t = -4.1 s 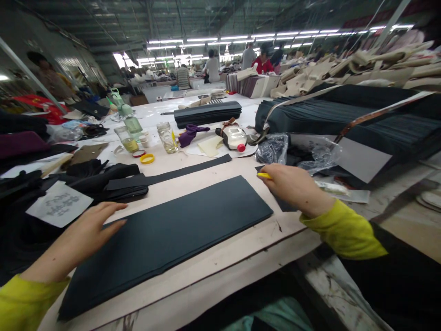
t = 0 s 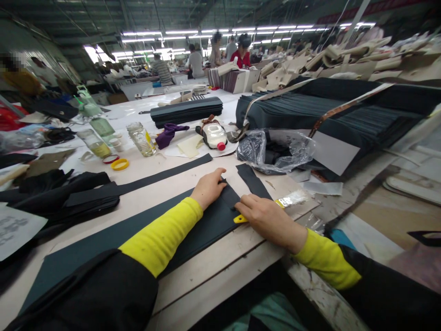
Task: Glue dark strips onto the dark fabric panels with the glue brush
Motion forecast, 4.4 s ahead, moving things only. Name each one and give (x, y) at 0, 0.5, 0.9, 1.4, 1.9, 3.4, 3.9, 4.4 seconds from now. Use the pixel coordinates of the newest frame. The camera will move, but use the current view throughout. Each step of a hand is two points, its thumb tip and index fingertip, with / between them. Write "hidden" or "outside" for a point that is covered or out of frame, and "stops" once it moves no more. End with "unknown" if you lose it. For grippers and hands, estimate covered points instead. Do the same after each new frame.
yellow-handled glue brush: (271, 207) (272, 214) (180, 238) (2, 283) (144, 216) (277, 165) hidden hidden
long dark strip: (145, 181) (145, 181) (145, 181) (145, 181) (145, 181) (149, 179) (160, 175) (163, 162)
left hand: (224, 185)/(226, 173) (232, 199)/(226, 191) (118, 295)/(128, 270) outside outside (164, 181)/(162, 179) (174, 170)/(175, 170) (164, 161)/(166, 161)

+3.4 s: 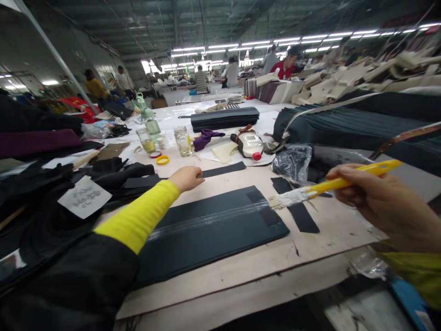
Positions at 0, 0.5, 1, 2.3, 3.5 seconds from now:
yellow-handled glue brush: (334, 184) hidden hidden (296, 201) (283, 204)
long dark strip: (189, 176) (196, 174) (205, 162) (221, 209) (216, 213)
left hand: (204, 180)/(200, 178) (209, 171)/(209, 172) (209, 162)/(209, 162) (228, 210)/(215, 217) (229, 212)/(217, 220)

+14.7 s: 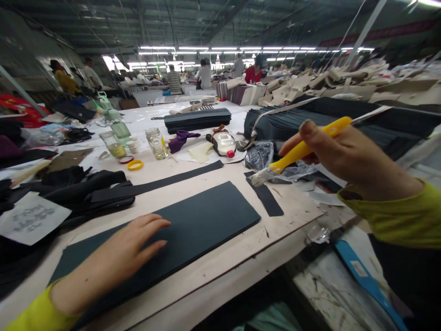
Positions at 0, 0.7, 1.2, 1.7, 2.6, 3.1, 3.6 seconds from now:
yellow-handled glue brush: (300, 150) (256, 188) (354, 188) (307, 205) (312, 202) (301, 230) (285, 209)
short dark strip: (266, 196) (266, 196) (266, 196) (264, 190) (300, 205) (245, 221) (242, 201)
left hand: (161, 239)/(167, 226) (228, 222)/(229, 208) (228, 222)/(229, 208) (228, 221)/(228, 207) (249, 211)/(247, 214) (247, 213)/(253, 215) (231, 190)/(232, 183)
right hand: (299, 129)/(283, 153) (254, 194)/(250, 193) (322, 191)/(310, 194) (281, 208)/(280, 209) (301, 203)/(299, 207) (278, 238)/(260, 229) (263, 211)/(255, 213)

